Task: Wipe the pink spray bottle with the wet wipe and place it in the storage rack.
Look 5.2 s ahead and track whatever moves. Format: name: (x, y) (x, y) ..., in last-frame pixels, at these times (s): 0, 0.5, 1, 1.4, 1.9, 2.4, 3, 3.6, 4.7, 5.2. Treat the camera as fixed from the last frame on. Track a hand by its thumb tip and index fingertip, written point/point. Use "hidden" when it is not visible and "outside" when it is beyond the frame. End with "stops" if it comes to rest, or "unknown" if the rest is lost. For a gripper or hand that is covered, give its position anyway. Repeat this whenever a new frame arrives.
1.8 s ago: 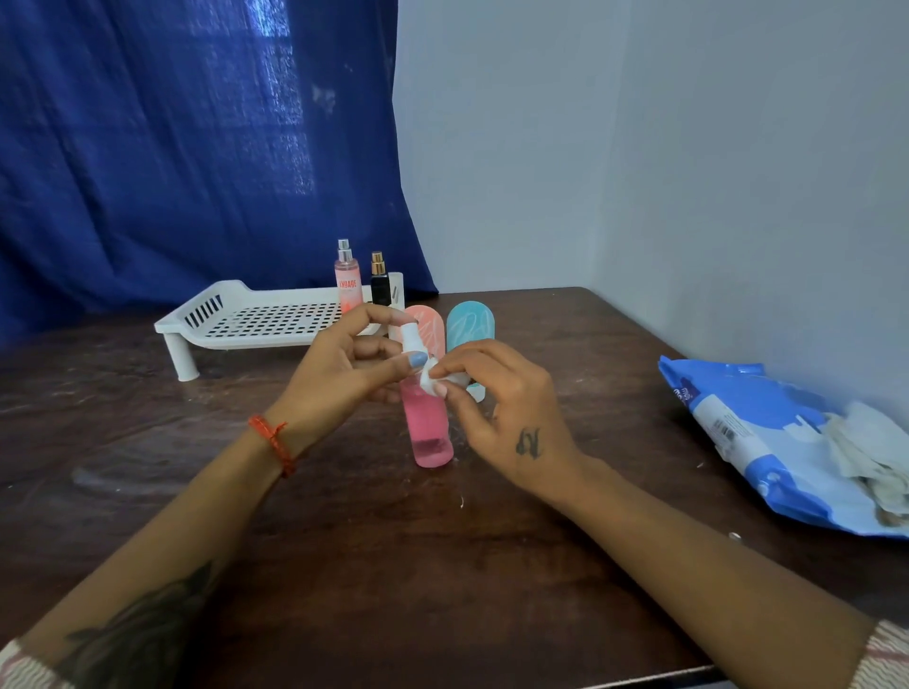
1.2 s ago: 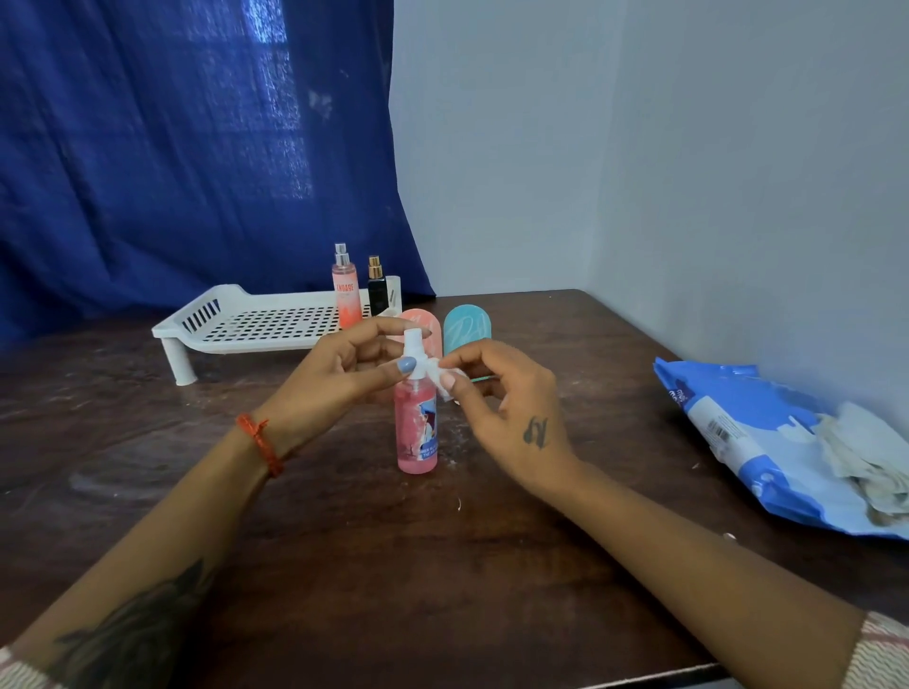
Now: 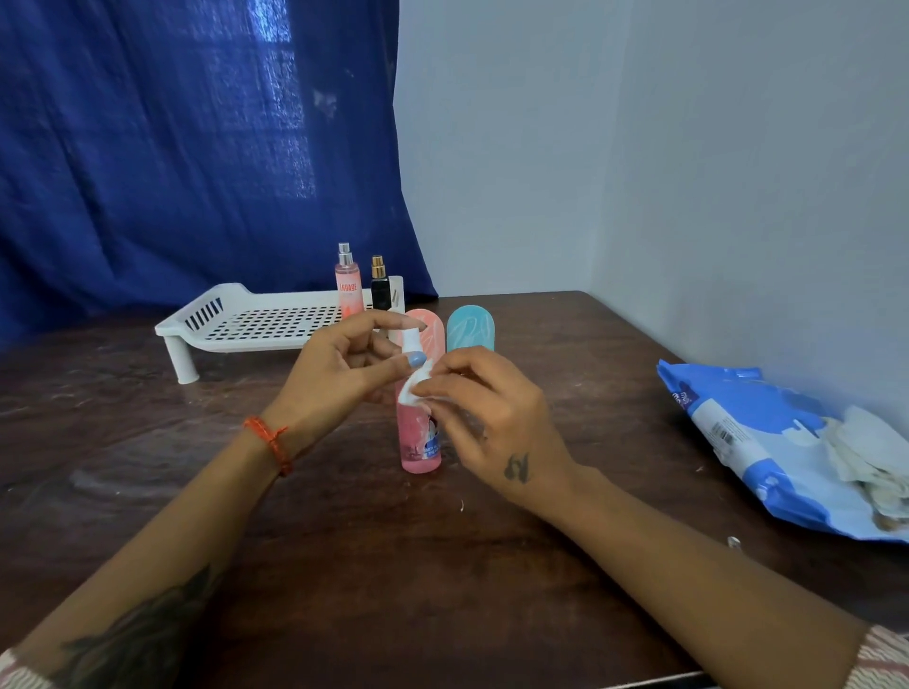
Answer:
pink spray bottle with white nozzle: (416, 412) (413, 409) (408, 406) (408, 366) (405, 387) (406, 399) (403, 399) (382, 376) (306, 297) (310, 295)
folded white wet wipe: (418, 384) (438, 389) (431, 422) (453, 416) (465, 418) (457, 434) stops
left hand: (419, 358)/(422, 324) (411, 358)/(427, 321) (418, 363)/(421, 320) (395, 326)/(387, 288) (408, 350)/(411, 302) (414, 365)/(419, 312) (361, 317)/(364, 287) (323, 303)/(312, 275) (286, 331)/(265, 300) (282, 327)/(262, 293)
right hand: (429, 397)/(426, 376) (436, 380)/(429, 372) (418, 419)/(427, 404) (452, 401)/(447, 395) (459, 396)/(455, 394) (431, 437)/(443, 416) (395, 383)/(371, 321) (373, 342)/(362, 332) (295, 270)/(293, 262) (275, 238)/(286, 227)

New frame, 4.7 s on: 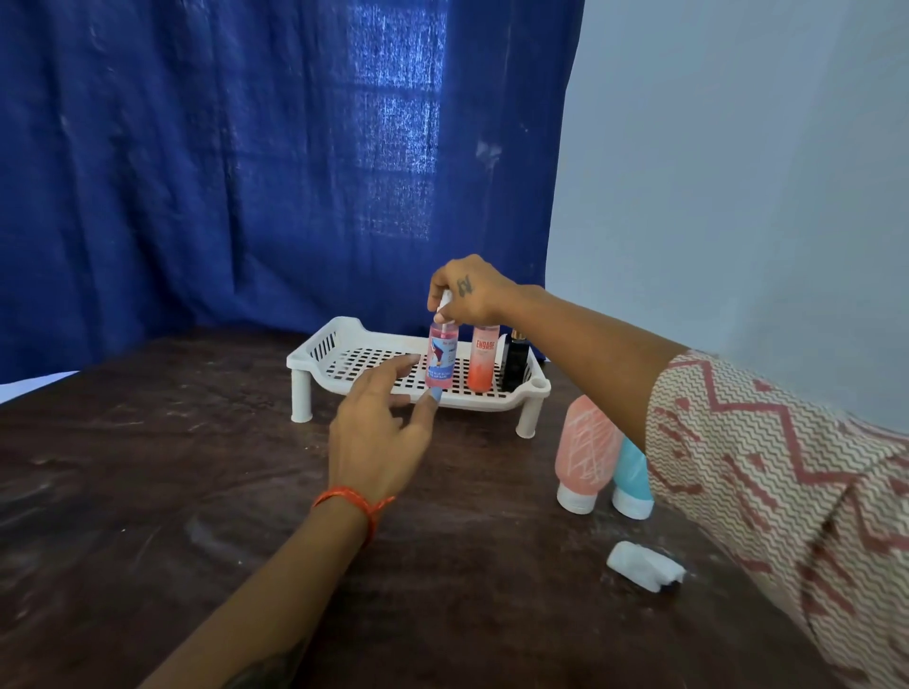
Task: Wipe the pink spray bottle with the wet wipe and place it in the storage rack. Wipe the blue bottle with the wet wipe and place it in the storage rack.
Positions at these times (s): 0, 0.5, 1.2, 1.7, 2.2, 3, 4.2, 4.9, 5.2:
folded white wet wipe: (645, 567) (645, 567) (645, 567) (645, 567) (645, 567) (635, 559) (660, 471) (645, 459) (658, 461)
blue squeeze bottle with white cap: (635, 472) (635, 472) (635, 472) (664, 456) (652, 497) (610, 515) (618, 521) stops
left hand: (435, 388)/(414, 349) (434, 384)/(415, 342) (635, 478)/(604, 405) (608, 497)/(574, 414) (639, 574)/(613, 431) (640, 600)/(602, 418) (639, 604)/(621, 426) (635, 599)/(631, 427) (637, 601)/(630, 424)
right hand: (435, 318)/(432, 309) (430, 283)/(437, 272) (674, 406)/(661, 374) (665, 444)/(675, 411) (658, 489)/(647, 451) (635, 574)/(617, 542) (647, 467)/(644, 445) (642, 464)/(639, 434) (653, 462)/(648, 437)

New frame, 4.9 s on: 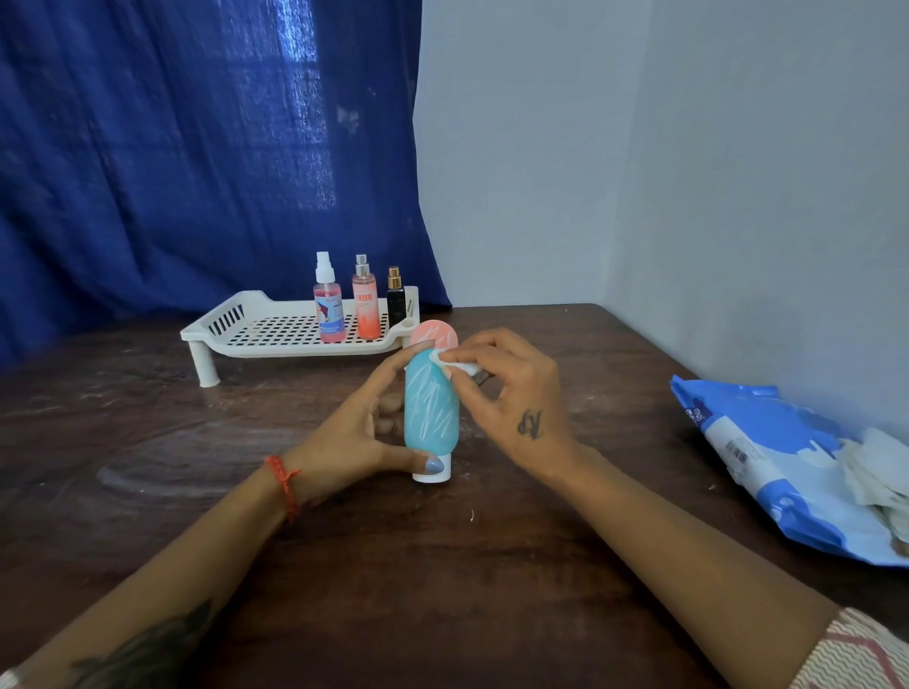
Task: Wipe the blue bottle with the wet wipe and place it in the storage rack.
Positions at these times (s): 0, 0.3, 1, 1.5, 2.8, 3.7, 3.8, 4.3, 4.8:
folded white wet wipe: (454, 365) (466, 366) (442, 362) (426, 367) (436, 374) (456, 371) (456, 366) (460, 370) (464, 374)

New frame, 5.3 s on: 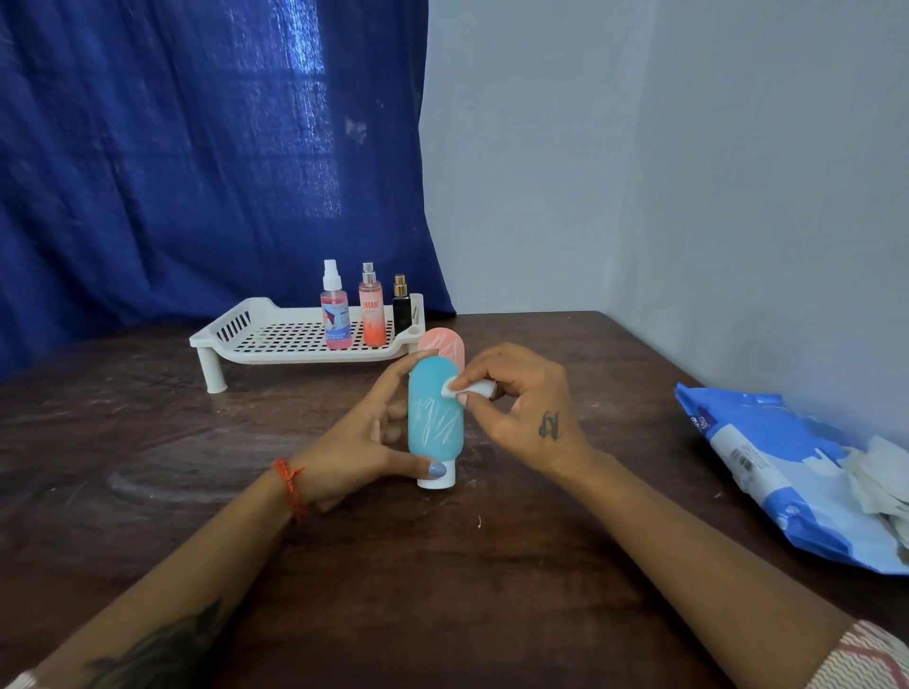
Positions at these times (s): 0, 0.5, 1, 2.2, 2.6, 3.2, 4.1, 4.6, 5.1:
folded white wet wipe: (470, 389) (471, 394) (467, 401) (471, 405) (473, 414) (466, 413) (474, 438) (471, 418) (455, 398)
right hand: (456, 389)/(455, 381) (456, 393)/(455, 386) (453, 397)/(448, 391) (453, 401)/(450, 398) (451, 414)/(450, 408) (448, 412)/(445, 406) (452, 440)/(452, 437) (446, 414)/(453, 412) (441, 399)/(440, 379)

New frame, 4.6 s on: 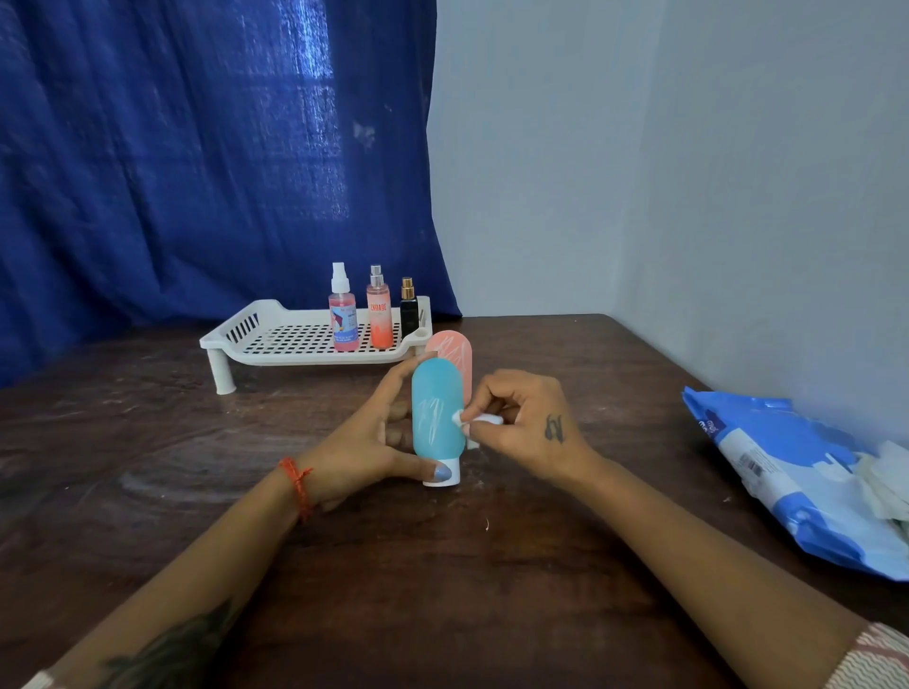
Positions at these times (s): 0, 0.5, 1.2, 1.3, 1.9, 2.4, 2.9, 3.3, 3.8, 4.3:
folded white wet wipe: (479, 420) (463, 400) (461, 407) (464, 400) (452, 399) (446, 398) (441, 396) (434, 422) (441, 418) (451, 422)
right hand: (454, 416)/(461, 414) (449, 401)/(448, 381) (454, 405)/(449, 394) (459, 397)/(451, 389) (449, 409)/(446, 384) (448, 403)/(443, 383) (449, 399)/(444, 379) (439, 424)/(429, 411) (449, 418)/(437, 406) (445, 427)/(440, 413)

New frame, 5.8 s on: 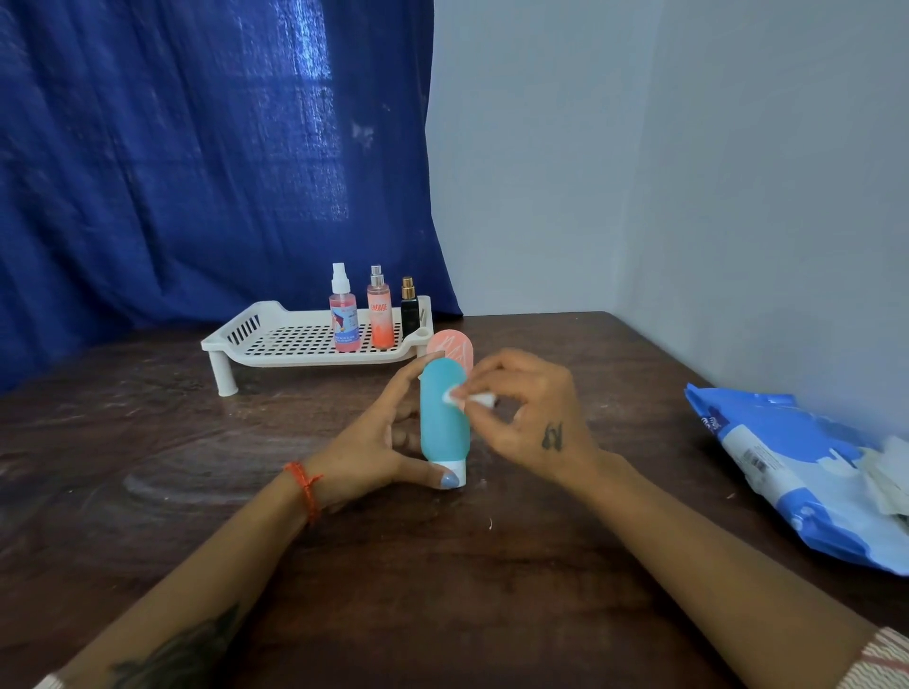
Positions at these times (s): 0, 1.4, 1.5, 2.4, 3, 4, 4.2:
folded white wet wipe: (469, 399) (479, 428) (479, 441) (476, 385) (476, 385) (468, 382) (472, 372)
left hand: (455, 481)/(445, 353) (452, 479)/(444, 352) (452, 480)/(443, 350) (475, 483)/(447, 347) (460, 494)/(468, 376) (451, 482)/(454, 373) (453, 480)/(456, 373)
right hand: (458, 397)/(455, 390) (461, 428)/(464, 423) (467, 442)/(468, 442) (461, 380)/(463, 361) (467, 376)/(464, 353) (461, 382)/(454, 356) (465, 368)/(463, 346)

